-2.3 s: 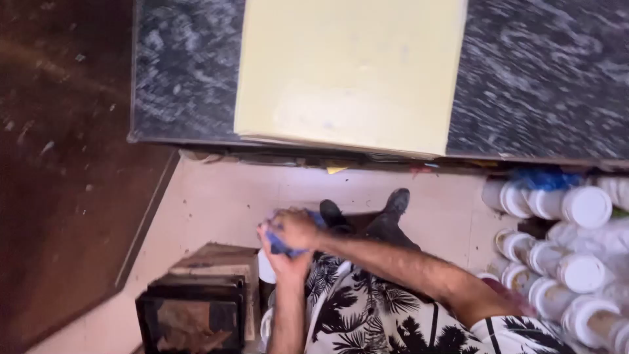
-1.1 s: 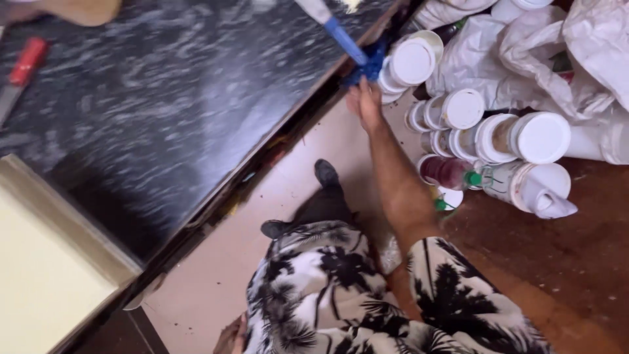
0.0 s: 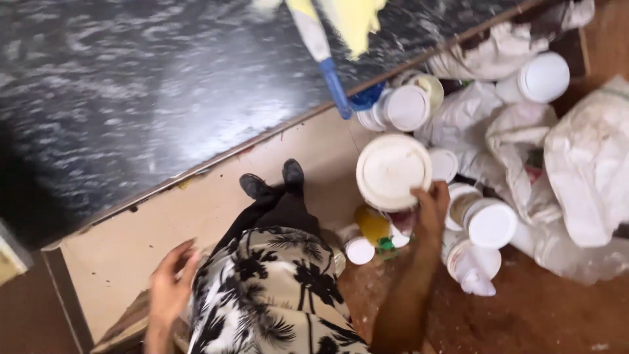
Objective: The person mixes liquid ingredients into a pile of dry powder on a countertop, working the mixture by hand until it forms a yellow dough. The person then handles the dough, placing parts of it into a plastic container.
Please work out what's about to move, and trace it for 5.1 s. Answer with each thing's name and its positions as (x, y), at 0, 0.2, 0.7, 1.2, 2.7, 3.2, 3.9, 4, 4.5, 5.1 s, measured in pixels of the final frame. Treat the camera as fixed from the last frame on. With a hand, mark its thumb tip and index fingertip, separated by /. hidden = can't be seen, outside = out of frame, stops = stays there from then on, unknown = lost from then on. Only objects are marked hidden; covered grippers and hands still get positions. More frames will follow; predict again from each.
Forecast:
white plastic tub: (393, 177) (357, 196) (250, 97) (282, 115) (254, 43) (267, 45) outside stops
round white tub lid: (393, 172) (349, 196) (180, 98) (15, 21) hidden hidden hidden hidden hidden hidden
small clear plastic bag: hidden hidden hidden (258, 113) (244, 25) outside (302, 90) (291, 111) (291, 108) (276, 102)
left hand: (197, 257)/(190, 242) (255, 223)/(242, 189) (184, 108)/(148, 85) (32, 52)/(25, 47) (271, 95)/(263, 84) (281, 102)/(274, 93) (259, 122)/(213, 105) (271, 127)/(228, 118) (269, 140)/(238, 108) (264, 124)/(199, 64)
right hand: (415, 189)/(425, 186) (385, 200)/(391, 182) (251, 87)/(259, 60) (280, 95)/(286, 82) (212, 1)/(199, 1) outside (296, 17)/(283, 12) (284, 58)/(270, 51) (300, 72)/(295, 59) (298, 82)/(277, 91)

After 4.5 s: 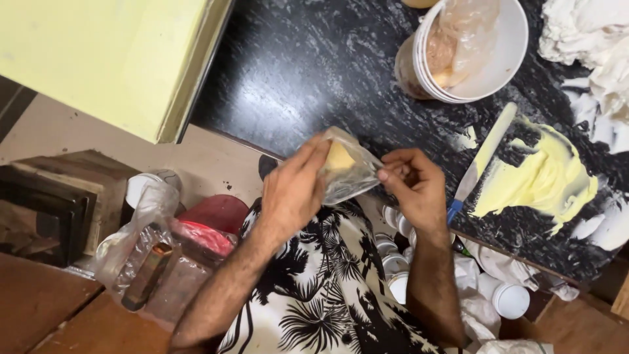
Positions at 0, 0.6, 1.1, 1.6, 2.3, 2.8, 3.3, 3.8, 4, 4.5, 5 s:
large yellow rectangular cake on a board: (103, 57) (103, 57) (103, 57) (103, 57) (103, 57) (103, 57) (103, 57) outside outside outside outside
small clear plastic bag: (346, 167) (341, 150) (337, 110) (312, 78) (304, 47) (320, 54) (416, 101) (398, 109) stops
pile of pale powder: hidden hidden hidden hidden hidden (315, 54) (315, 54) (315, 54) (303, 45) (297, 51) (301, 51)
left hand: (315, 177)/(324, 139) (332, 177)/(346, 107) (288, 114)/(286, 101) (268, 78)/(267, 79) (262, 71)/(263, 69) (273, 86)/(271, 76) (236, 152)/(235, 129) (152, 124)/(132, 73) (167, 118)/(145, 72) (185, 124)/(164, 84) (181, 116)/(159, 86)
right hand: (383, 167)/(388, 156) (368, 157)/(348, 141) (372, 136)/(382, 110) (328, 88)/(335, 73) (287, 25)/(299, 21) (319, 17)/(329, 22) (438, 146)/(448, 147) (277, 78)/(321, 41) (283, 51)/(302, 26) (294, 24)/(296, 22) (285, 83)/(322, 47)

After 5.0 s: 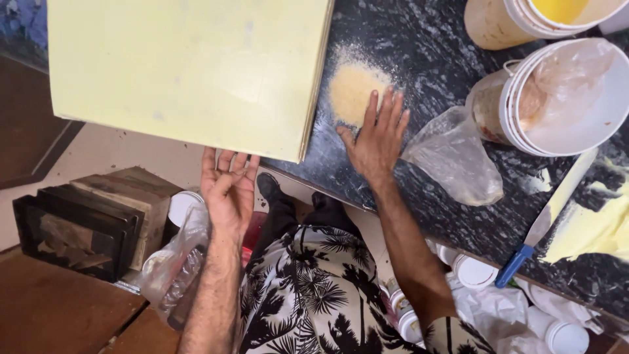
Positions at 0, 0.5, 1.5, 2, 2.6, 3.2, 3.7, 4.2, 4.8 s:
large yellow rectangular cake on a board: (189, 67) (177, 57) (210, 7) (188, 12) (232, 104) stops
pile of pale powder: (356, 91) (348, 76) (373, 111) stops
blue and white coconut powder packet: hidden hidden hidden hidden hidden hidden (448, 246) (406, 295) (421, 304)
left hand: (238, 169)/(216, 135) (230, 164)/(219, 131) (254, 62)/(239, 47) (174, 25)/(155, 20) (180, 178)/(154, 170) (312, 275)/(322, 266) (328, 263)/(334, 253) (334, 275)/(343, 262) (343, 250)/(352, 232)
right hand: (337, 124)/(379, 89) (326, 110)/(373, 62) (367, 172)/(383, 122) (349, 264)/(362, 253) (408, 176)/(433, 178) (481, 198)/(485, 199) (458, 261)/(459, 259) (423, 323)/(425, 323) (443, 344)/(445, 345)

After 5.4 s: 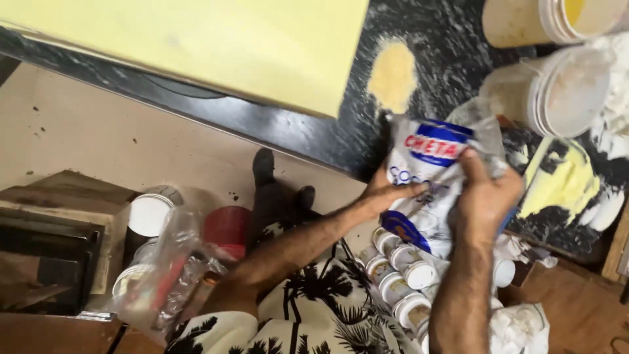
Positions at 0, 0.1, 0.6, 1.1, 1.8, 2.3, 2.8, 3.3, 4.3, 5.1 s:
pile of pale powder: (393, 75) (393, 75) (393, 75) (393, 75) (393, 75) (393, 75) (393, 75) (393, 75) (393, 75) (379, 18)
blue and white coconut powder packet: (432, 179) (449, 164) (435, 160) (432, 168) (471, 167) (480, 151) (436, 148) (422, 203) hidden hidden
left hand: (425, 189)/(419, 152) (428, 183)/(421, 152) (421, 177)/(422, 163) (426, 172)/(426, 156) (414, 160)/(392, 128) (420, 106)/(441, 120) (396, 106)/(382, 97) (279, 161)/(276, 154) (225, 223)/(216, 213) (200, 53)/(150, 11)
right hand: (469, 149)/(467, 143) (478, 146)/(482, 135) (468, 133)/(474, 124) (479, 134)/(486, 120) (530, 191)/(529, 180) (491, 217)/(500, 198) (451, 192)/(448, 180) (443, 236)/(433, 216) (457, 188)/(450, 168) (340, 62)/(392, 22)

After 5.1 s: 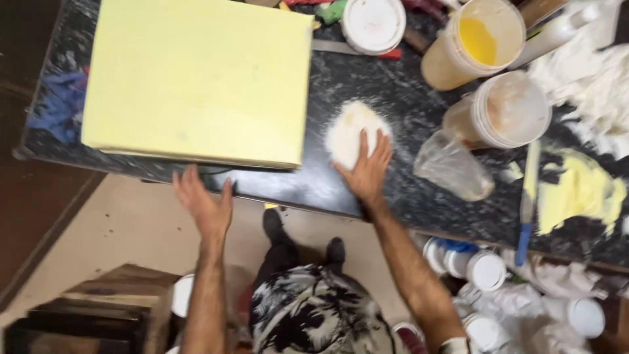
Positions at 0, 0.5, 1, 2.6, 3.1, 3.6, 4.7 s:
large yellow rectangular cake on a board: (199, 81) (207, 103) (172, 103) (214, 97) stops
pile of pale powder: (354, 133) (345, 130) (353, 134) (385, 115) (382, 124) (383, 135) (379, 125)
white bottle with orange nozzle: hidden hidden hidden outside outside (367, 169) (355, 141)
left hand: (230, 183)/(196, 166) (235, 148)/(223, 130) (229, 141)/(217, 127) outside outside (374, 170)/(359, 163) (366, 136)/(372, 120)
right hand: (334, 163)/(366, 130) (343, 137)/(355, 118) (353, 134)/(360, 126) (379, 130)/(395, 108) (374, 142)/(381, 122) (396, 132)/(397, 114) (405, 140)/(412, 122)

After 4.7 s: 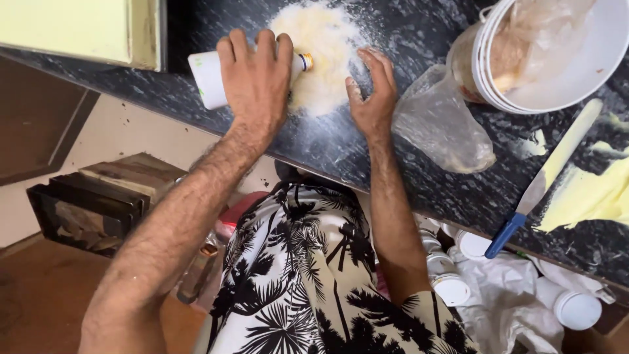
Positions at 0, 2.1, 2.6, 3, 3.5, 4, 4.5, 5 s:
pile of pale powder: (316, 57) (316, 57) (319, 59) (327, 60) (340, 55) (330, 52) (328, 48) (325, 51)
left hand: (269, 68)/(273, 44) outside (230, 127)/(205, 98) (240, 131)/(213, 99) (241, 130)/(213, 100) stops
right hand: (350, 81)/(360, 52) (339, 66)/(371, 17) (325, 73)/(346, 15) (320, 40)/(330, 28) (349, 67)/(351, 43) (303, 59)/(306, 36) (320, 75)/(337, 40) (304, 63)/(319, 43)

